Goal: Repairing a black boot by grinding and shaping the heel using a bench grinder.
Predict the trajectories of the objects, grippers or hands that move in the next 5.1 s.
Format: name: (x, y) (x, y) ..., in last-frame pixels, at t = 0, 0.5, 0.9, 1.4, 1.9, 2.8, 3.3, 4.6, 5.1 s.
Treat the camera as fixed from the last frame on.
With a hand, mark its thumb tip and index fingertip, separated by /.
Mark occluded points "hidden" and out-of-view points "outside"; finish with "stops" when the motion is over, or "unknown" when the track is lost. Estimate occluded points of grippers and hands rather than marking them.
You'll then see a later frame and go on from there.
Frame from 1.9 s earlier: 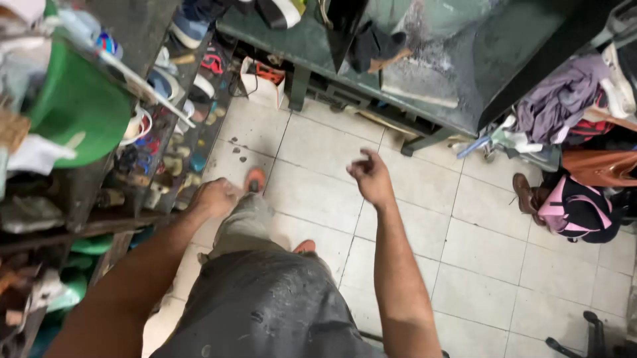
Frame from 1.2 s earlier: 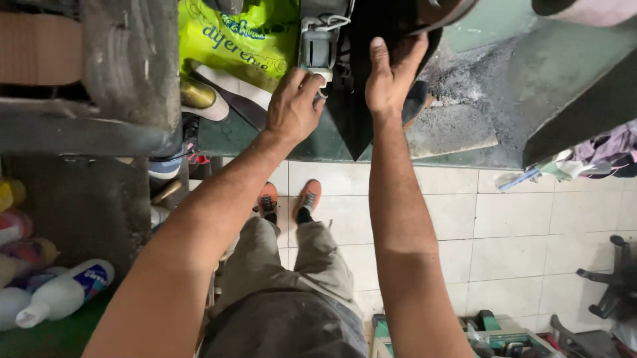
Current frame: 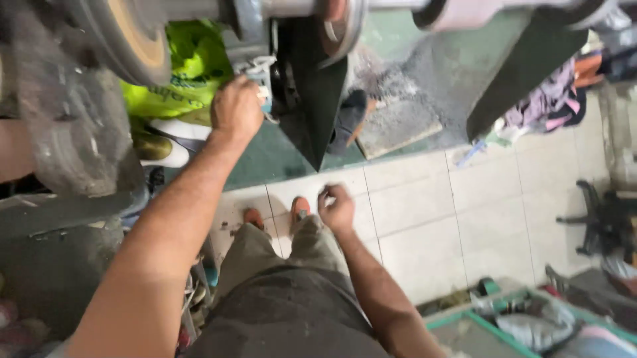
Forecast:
black heeled ankle boot: (349, 117) (347, 117) (396, 159) (447, 177) (478, 157) (533, 167) (506, 154) (471, 126) (500, 157)
left hand: (259, 99)/(253, 97) (260, 110)/(246, 84) (386, 193)/(348, 158) (464, 163)/(451, 146) (507, 125)/(471, 122) (531, 122)/(532, 132) (507, 112)/(505, 121) (492, 100)/(451, 67) (525, 133)/(496, 90)
right hand: (323, 192)/(323, 189) (332, 136)/(363, 126) (406, 192)/(418, 175) (490, 214)/(523, 193) (515, 177)/(508, 165) (591, 214)/(586, 172) (565, 184)/(559, 157) (501, 151)/(485, 145) (533, 147)/(527, 132)

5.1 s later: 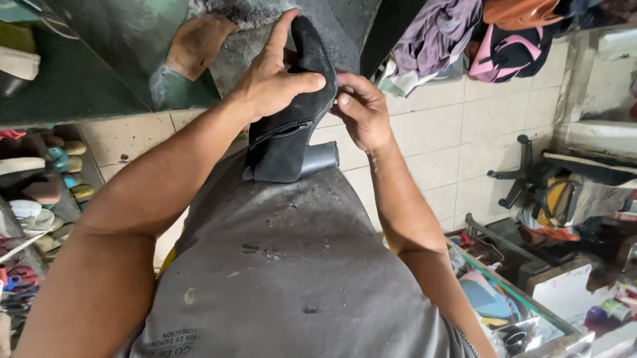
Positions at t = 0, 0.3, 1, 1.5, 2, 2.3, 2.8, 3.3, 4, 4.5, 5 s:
black heeled ankle boot: (297, 109) (305, 117) (306, 123) (300, 90) (305, 82) (312, 81) (298, 75) (312, 36) outside outside outside
left hand: (318, 80)/(296, 8) (335, 101)/(314, 14) (336, 101)/(307, 28) (295, 48)/(259, 27) (308, 37)/(260, 11) (315, 33)/(269, 7) (319, 24)/(308, 8) outside outside outside outside
right hand: (341, 100)/(338, 78) (350, 105)/(349, 90) (349, 104)/(346, 91) (337, 141)/(334, 105) (341, 122)/(341, 102) (346, 119)/(345, 98) (353, 115)/(347, 109) (344, 35)/(347, 15) outside outside outside

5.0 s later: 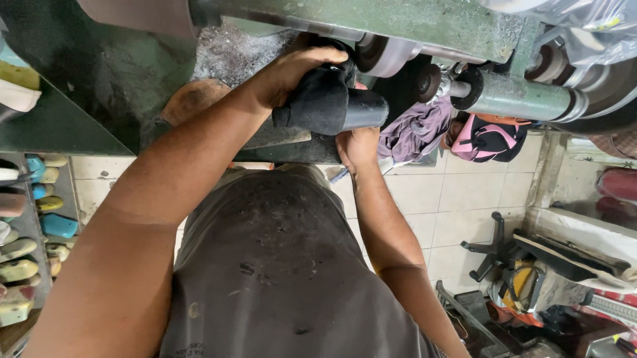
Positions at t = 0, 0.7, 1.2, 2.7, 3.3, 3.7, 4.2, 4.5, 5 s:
left hand: (347, 55)/(362, 81) (340, 65)/(334, 64) (342, 67)/(346, 61) (344, 46)/(353, 46) (338, 69)/(327, 44) (346, 65)/(348, 61) (347, 58)/(359, 78) (349, 54)/(358, 72) (348, 49)/(349, 55)

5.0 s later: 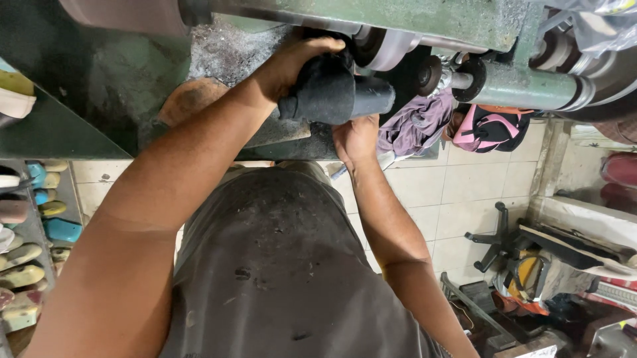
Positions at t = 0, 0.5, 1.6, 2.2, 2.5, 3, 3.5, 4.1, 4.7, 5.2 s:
black heeled ankle boot: (330, 87) (283, 122) (348, 200) (325, 212) (297, 153) (282, 103) (310, 77) (319, 70) stops
left hand: (343, 43)/(345, 49) (280, 85)/(261, 36) (335, 162)/(348, 139) (297, 160)/(330, 181) (276, 165)/(230, 136) (269, 82)/(233, 66) (300, 64)/(272, 23) (310, 48)/(286, 25) (313, 42)/(285, 15) (313, 38)/(272, 7)
right hand: (348, 101)/(349, 81) (297, 177)/(305, 131) (326, 259)/(348, 232) (365, 194)/(364, 176) (339, 173)/(347, 155) (318, 154)/(334, 122) (343, 136)/(350, 93) (352, 125)/(359, 81) (354, 123)/(358, 80) (353, 116)/(356, 78)

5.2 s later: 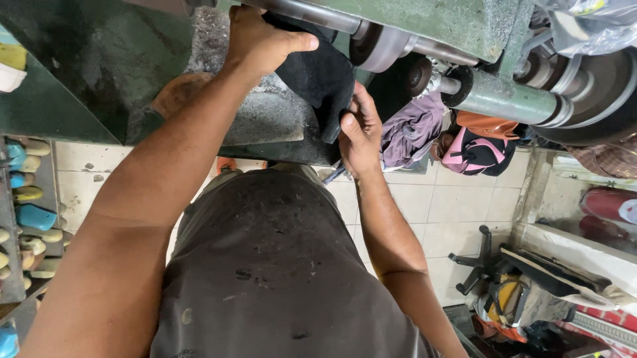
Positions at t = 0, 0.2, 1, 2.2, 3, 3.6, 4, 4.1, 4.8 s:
left hand: (313, 43)/(276, 10) (314, 39)/(270, 14) (314, 45)/(286, 17) (314, 36)/(286, 14) (314, 41)/(288, 14) (317, 39)/(298, 20) stops
right hand: (346, 119)/(351, 83) (347, 114)/(351, 80) (346, 127)/(352, 87) (346, 113)/(350, 81) (342, 130)/(349, 89) (340, 129)/(353, 89) (340, 124)/(351, 85) (340, 121)/(349, 84) (343, 132)/(356, 88)

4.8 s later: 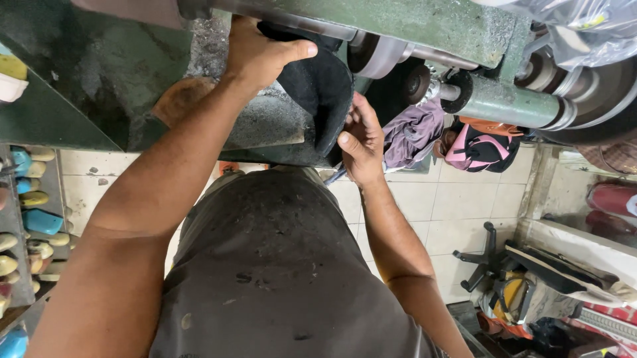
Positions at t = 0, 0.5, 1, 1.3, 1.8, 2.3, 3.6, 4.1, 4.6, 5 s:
left hand: (313, 47)/(293, 26) (312, 45)/(274, 12) (314, 41)/(292, 25) (314, 38)/(294, 22) (316, 39)/(292, 25) (315, 44)/(294, 25) (314, 37)/(292, 20) (314, 44)/(293, 21) stops
right hand: (342, 138)/(355, 94) (342, 132)/(350, 91) (341, 123)/(348, 88) (342, 118)/(346, 85) (341, 126)/(348, 90) (339, 136)/(349, 93) (339, 121)/(346, 87) (338, 138)/(351, 94) (338, 125)/(346, 88) (337, 128)/(346, 90)

